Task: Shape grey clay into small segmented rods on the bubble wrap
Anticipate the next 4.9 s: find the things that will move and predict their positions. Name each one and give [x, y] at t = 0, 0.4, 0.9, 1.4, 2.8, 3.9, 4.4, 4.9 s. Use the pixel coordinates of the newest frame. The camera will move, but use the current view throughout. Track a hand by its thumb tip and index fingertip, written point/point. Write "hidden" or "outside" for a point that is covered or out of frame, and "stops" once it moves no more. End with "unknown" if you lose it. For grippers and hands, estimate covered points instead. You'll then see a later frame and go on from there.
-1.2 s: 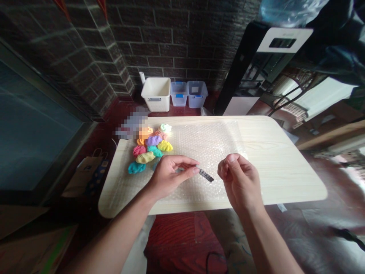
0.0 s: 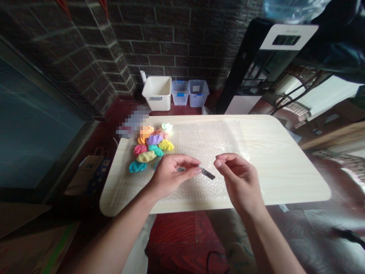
segmented grey clay rod: [208, 174] [206, 172] [203, 167] [203, 168] [208, 168] [208, 174] [207, 173] [207, 171]
left hand: [202, 170]/[201, 165] [203, 171]/[200, 165] [205, 172]/[200, 166] [207, 174]/[201, 167] [201, 165]/[202, 163] [200, 176]/[200, 172] stops
right hand: [215, 161]/[218, 160] [209, 167]/[210, 166] [204, 168]/[202, 166] [203, 170]/[204, 169] [203, 171]/[203, 167] [201, 179]/[203, 173] [202, 178]/[202, 173] [206, 175]/[201, 172]

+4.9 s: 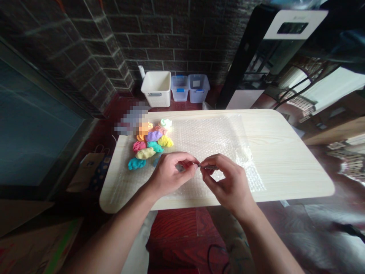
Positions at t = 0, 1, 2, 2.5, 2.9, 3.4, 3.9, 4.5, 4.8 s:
grey clay lump: hidden hidden [183, 167] [186, 157] [190, 163] [183, 168] [180, 168] [173, 166] [171, 164]
left hand: [196, 166]/[199, 166] [201, 165]/[202, 163] [186, 170]/[190, 165] [186, 158]/[192, 157] [192, 162]/[197, 164] [193, 168]/[195, 168] [193, 168]/[194, 168] [185, 168]/[192, 162] [181, 167]/[188, 164]
right hand: [206, 171]/[201, 169] [203, 168]/[203, 164] [204, 164]/[204, 164] [202, 164]/[203, 160] [196, 166]/[192, 162] [194, 170]/[189, 170] [192, 172]/[190, 172] [185, 168]/[185, 169] [181, 167]/[184, 169]

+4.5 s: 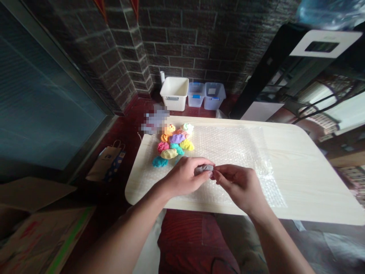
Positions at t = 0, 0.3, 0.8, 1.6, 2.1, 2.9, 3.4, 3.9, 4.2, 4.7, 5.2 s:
grey clay lump: [204, 169] [200, 166] [211, 171] [218, 170] [213, 171] [212, 171] [204, 169] stops
left hand: [210, 173]/[217, 168] [205, 171]/[212, 169] [213, 173]/[213, 176] [220, 174]/[218, 179] [217, 175]/[217, 181] [211, 170]/[213, 164] [228, 169]/[229, 170] [243, 173]/[242, 175] [235, 172]/[231, 171] [226, 172]/[223, 172] [228, 177]/[227, 182]
right hand: [212, 172]/[209, 174] [206, 171]/[207, 173] [215, 176]/[215, 177] [224, 177]/[224, 170] [221, 175]/[218, 177] [245, 161]/[248, 165] [250, 161]/[249, 164] [237, 164]/[238, 166] [229, 164]/[230, 166] [223, 174]/[224, 171] [225, 181]/[220, 178]

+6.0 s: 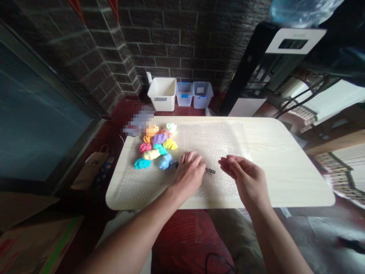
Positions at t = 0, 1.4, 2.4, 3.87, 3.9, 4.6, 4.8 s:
segmented grey clay rod: [209, 170] [203, 176] [207, 169] [201, 173] [202, 173] [209, 175] [208, 175]
left hand: [204, 169]/[206, 168] [199, 176]/[202, 172] [204, 172]/[203, 166] [198, 172]/[196, 165] [198, 172]/[197, 165] [206, 174]/[204, 167] [205, 174]/[203, 166]
right hand: [228, 157]/[227, 159] [205, 170]/[206, 166] [224, 161]/[227, 165] [217, 160]/[217, 168] [216, 162]/[217, 168] [218, 167]/[218, 163] [215, 168]/[216, 166]

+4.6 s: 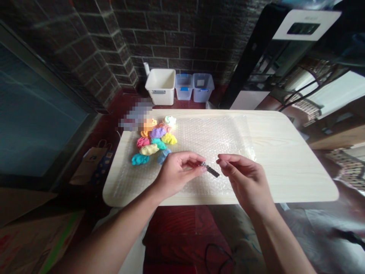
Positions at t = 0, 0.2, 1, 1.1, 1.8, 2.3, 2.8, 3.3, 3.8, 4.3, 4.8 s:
segmented grey clay rod: [212, 170] [210, 170] [200, 170] [200, 170] [204, 169] [200, 164] stops
left hand: [208, 170]/[206, 162] [207, 170]/[205, 162] [202, 166]/[201, 160] [202, 166]/[201, 159] [205, 168]/[202, 161] [205, 170]/[201, 162] [206, 170]/[203, 162] [206, 170]/[203, 163] [201, 163]/[199, 156] [202, 168]/[203, 161] [200, 165]/[199, 158]
right hand: [221, 162]/[221, 158] [218, 163]/[219, 162] [214, 158]/[214, 166] [211, 161]/[214, 165] [208, 164]/[209, 159] [204, 167]/[201, 163] [206, 167]/[203, 164] [205, 166]/[203, 167] [204, 168]/[207, 162] [209, 163]/[209, 160] [212, 162]/[211, 162]

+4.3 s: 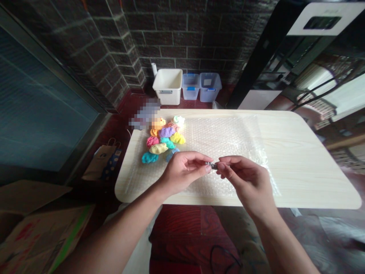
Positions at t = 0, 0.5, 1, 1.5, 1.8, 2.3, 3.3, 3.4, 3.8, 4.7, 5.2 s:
segmented grey clay rod: [213, 165] [213, 163] [213, 165] [214, 167] [213, 167] [225, 160] [209, 167] stops
grey clay lump: hidden hidden hidden hidden hidden [193, 164] [198, 178] [197, 177] [198, 174] [200, 177] [196, 173]
left hand: [213, 168]/[213, 162] [211, 166]/[209, 158] [212, 168]/[210, 161] [212, 171]/[212, 166] [213, 171]/[212, 167] [187, 156]/[189, 150] [204, 184]/[205, 181] [204, 183]/[204, 181] [207, 180]/[206, 178] [203, 180]/[209, 175] [200, 176]/[204, 171]
right hand: [220, 164]/[220, 161] [223, 163]/[221, 162] [222, 164]/[220, 165] [214, 169]/[213, 169] [214, 169]/[212, 170] [229, 161]/[228, 159] [211, 188]/[204, 174] [208, 187]/[202, 176] [210, 181]/[205, 175] [209, 180]/[208, 181] [202, 177]/[202, 177]

